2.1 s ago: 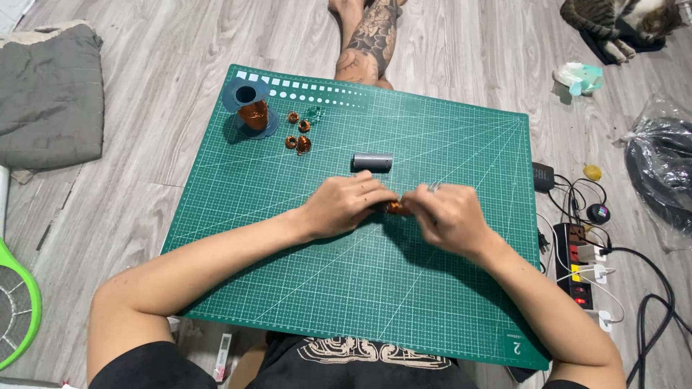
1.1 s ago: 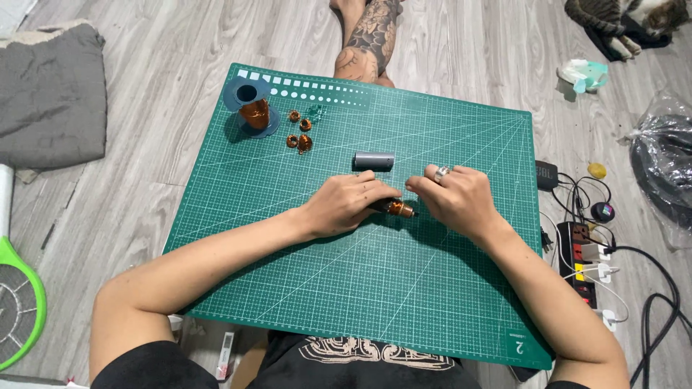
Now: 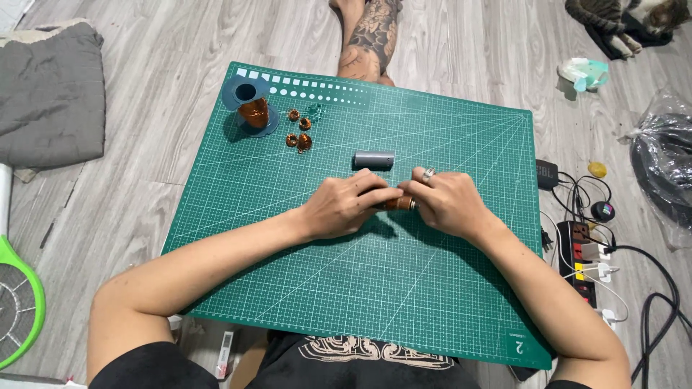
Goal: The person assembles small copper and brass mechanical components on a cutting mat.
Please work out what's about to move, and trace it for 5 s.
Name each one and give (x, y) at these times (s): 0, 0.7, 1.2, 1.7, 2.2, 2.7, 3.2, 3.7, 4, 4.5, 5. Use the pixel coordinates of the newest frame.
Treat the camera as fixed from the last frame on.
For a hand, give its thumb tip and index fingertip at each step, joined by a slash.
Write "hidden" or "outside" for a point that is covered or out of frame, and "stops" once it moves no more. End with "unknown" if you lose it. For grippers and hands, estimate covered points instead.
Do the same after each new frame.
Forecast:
dark motor armature with copper winding: (396, 203) (397, 212) (389, 182) (397, 215) (388, 183) (397, 214) (387, 178) (398, 211) (387, 175) (399, 212) (387, 178)
left hand: (380, 207)/(399, 191) (385, 218)/(402, 199) (376, 198)/(389, 167) (387, 218)/(400, 200) (375, 197)/(388, 169) (385, 216)/(404, 202) (375, 193)/(386, 164) (384, 211)/(403, 198) (376, 190)/(385, 161) (385, 211)/(404, 200) (375, 191)/(385, 164)
right hand: (414, 196)/(405, 186) (411, 199)/(415, 195) (399, 209)/(402, 200) (411, 191)/(414, 188) (398, 219)/(398, 211) (411, 195)/(406, 188) (393, 221)/(394, 214) (414, 187)/(409, 181) (395, 211)/(398, 204) (413, 187)/(413, 180) (394, 215)/(396, 208)

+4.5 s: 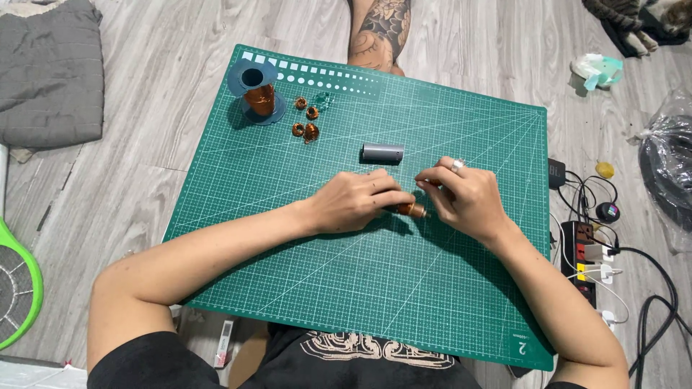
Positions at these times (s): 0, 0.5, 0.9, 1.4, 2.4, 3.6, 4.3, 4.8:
dark motor armature with copper winding: (405, 209) (395, 174) (402, 208) (395, 177) (398, 188) (390, 166) (404, 210) (396, 177)
left hand: (391, 207)/(411, 197) (382, 186)/(394, 160) (387, 215)/(407, 194) (380, 192)/(399, 162) (382, 198)/(406, 175) (379, 184)/(393, 150) (384, 203)/(413, 196) (379, 190)/(397, 163)
right hand: (421, 184)/(421, 177) (400, 212)/(403, 205) (420, 189)/(425, 185) (404, 204)/(405, 188) (422, 218)/(409, 213) (407, 205)/(396, 193) (419, 192)/(419, 185) (405, 215)/(404, 205)

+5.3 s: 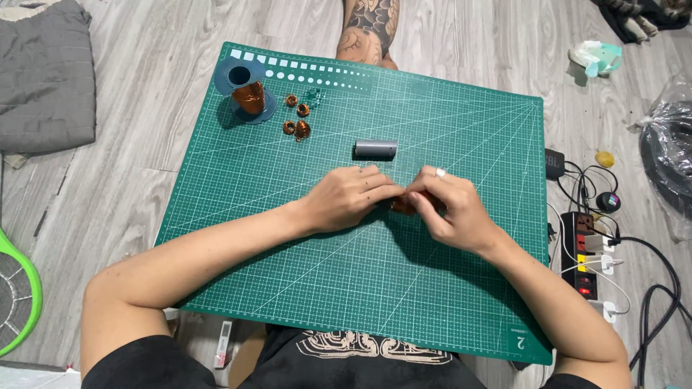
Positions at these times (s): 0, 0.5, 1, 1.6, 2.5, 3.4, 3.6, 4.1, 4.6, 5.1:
dark motor armature with copper winding: (399, 204) (389, 175) (395, 185) (397, 193) (401, 210) (390, 170) (390, 172) (401, 206) (389, 163) (399, 194)
left hand: (385, 205)/(401, 191) (374, 188)/(389, 159) (382, 195)/(398, 173) (385, 201)/(402, 177) (383, 211)/(406, 194) (371, 184)/(388, 154) (371, 183)/(390, 156) (384, 205)/(408, 189) (382, 180)/(390, 149) (390, 208)/(410, 181)
right hand: (410, 195)/(408, 196) (405, 194)/(397, 181) (399, 211)/(402, 206) (413, 195)/(406, 183) (422, 183)/(420, 201) (411, 204)/(400, 201) (400, 209)/(402, 204) (419, 190)/(422, 186) (406, 199)/(398, 187) (413, 193)/(420, 190)

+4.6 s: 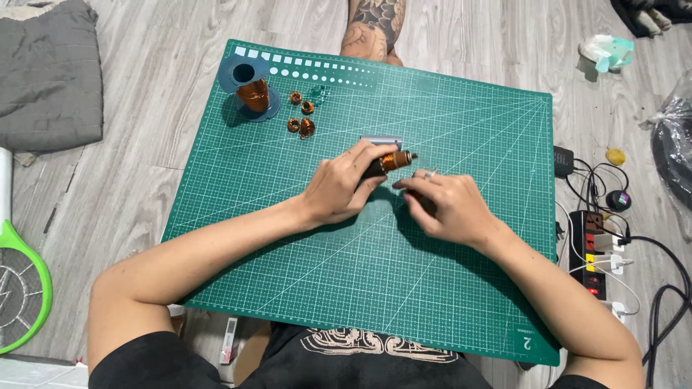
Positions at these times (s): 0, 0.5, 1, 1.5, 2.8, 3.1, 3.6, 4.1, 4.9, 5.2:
dark motor armature with copper winding: (390, 162) (400, 193) (402, 202) (398, 196) (403, 198) (394, 182) (397, 206) (381, 157) (400, 194) (398, 185)
small bundle of copper wire: hidden hidden (437, 191) (452, 165) hidden hidden (452, 161) hidden hidden hidden
left hand: (383, 179)/(391, 148) (391, 207)/(411, 180) (390, 212)/(409, 197) (386, 201)/(416, 195) (389, 207)/(411, 187) (384, 196)/(398, 167) (387, 214)/(403, 192) (376, 176)/(388, 142) (388, 206)/(404, 181) (387, 199)/(398, 170)
right hand: (408, 198)/(400, 186) (415, 192)/(422, 189) (420, 185)/(418, 186) (438, 170)/(430, 164) (431, 162)/(430, 169) (433, 163)/(433, 165) (441, 154)/(439, 154) (409, 208)/(393, 202) (426, 166)/(407, 164) (426, 166)/(406, 164)

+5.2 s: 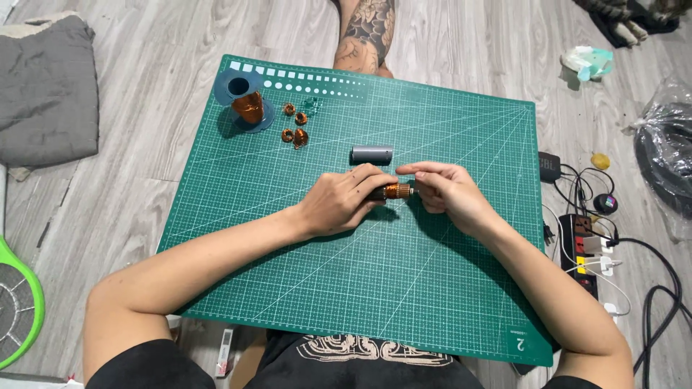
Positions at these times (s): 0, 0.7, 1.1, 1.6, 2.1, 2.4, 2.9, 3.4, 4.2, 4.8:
dark motor armature with copper winding: (391, 191) (378, 172) (389, 200) (393, 207) (394, 212) (396, 218) (388, 190) (388, 201) stops
left hand: (382, 205)/(392, 177) (374, 188)/(377, 159) (381, 212)/(395, 187) (381, 219)/(398, 196) (382, 222)/(398, 202) (381, 221)/(399, 206) (380, 205)/(394, 183) (376, 214)/(392, 182) (383, 217)/(402, 191) (381, 217)/(397, 191)
right hand: (419, 173)/(399, 172) (404, 197)/(388, 184) (407, 190)/(403, 189) (406, 185)/(394, 168) (411, 181)/(401, 181) (407, 181)/(399, 180) (402, 204)/(400, 203) (402, 194)/(399, 188) (405, 186)/(403, 179) (404, 186)/(402, 181)

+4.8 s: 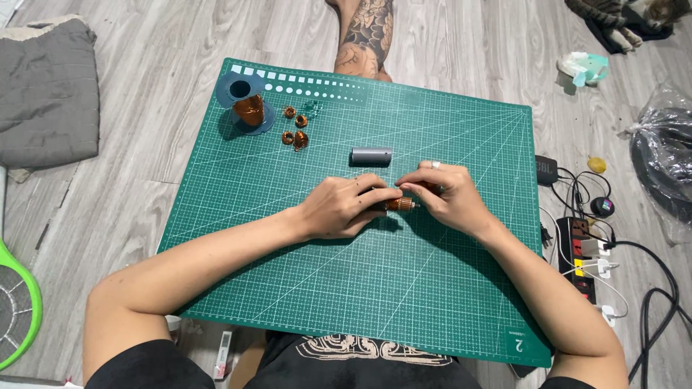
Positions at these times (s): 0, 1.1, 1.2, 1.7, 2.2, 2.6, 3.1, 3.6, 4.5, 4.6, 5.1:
dark motor armature with copper winding: (394, 204) (384, 179) (385, 182) (387, 213) (390, 218) (389, 219) (386, 221) (390, 211) (390, 210) (390, 210) (389, 219)
small bundle of copper wire: (429, 188) hidden hidden (419, 203) (417, 199) (417, 202) (417, 200) (422, 197) (431, 193) (431, 193) (426, 197)
left hand: (382, 218)/(398, 192) (373, 193)/(387, 166) (372, 196)/(387, 169) (387, 226)/(387, 200) (384, 227)/(397, 211) (383, 229)/(394, 210) (388, 232)/(388, 212) (389, 222)/(388, 205) (390, 222)/(388, 203) (389, 222)/(388, 202) (391, 230)/(390, 210)
right hand: (405, 187)/(402, 182) (391, 210)/(389, 207) (394, 207)/(392, 207) (398, 203)/(397, 203) (400, 199)/(400, 196) (398, 203)/(398, 198) (396, 205)/(397, 196) (414, 187)/(409, 193) (400, 206)/(396, 190) stops

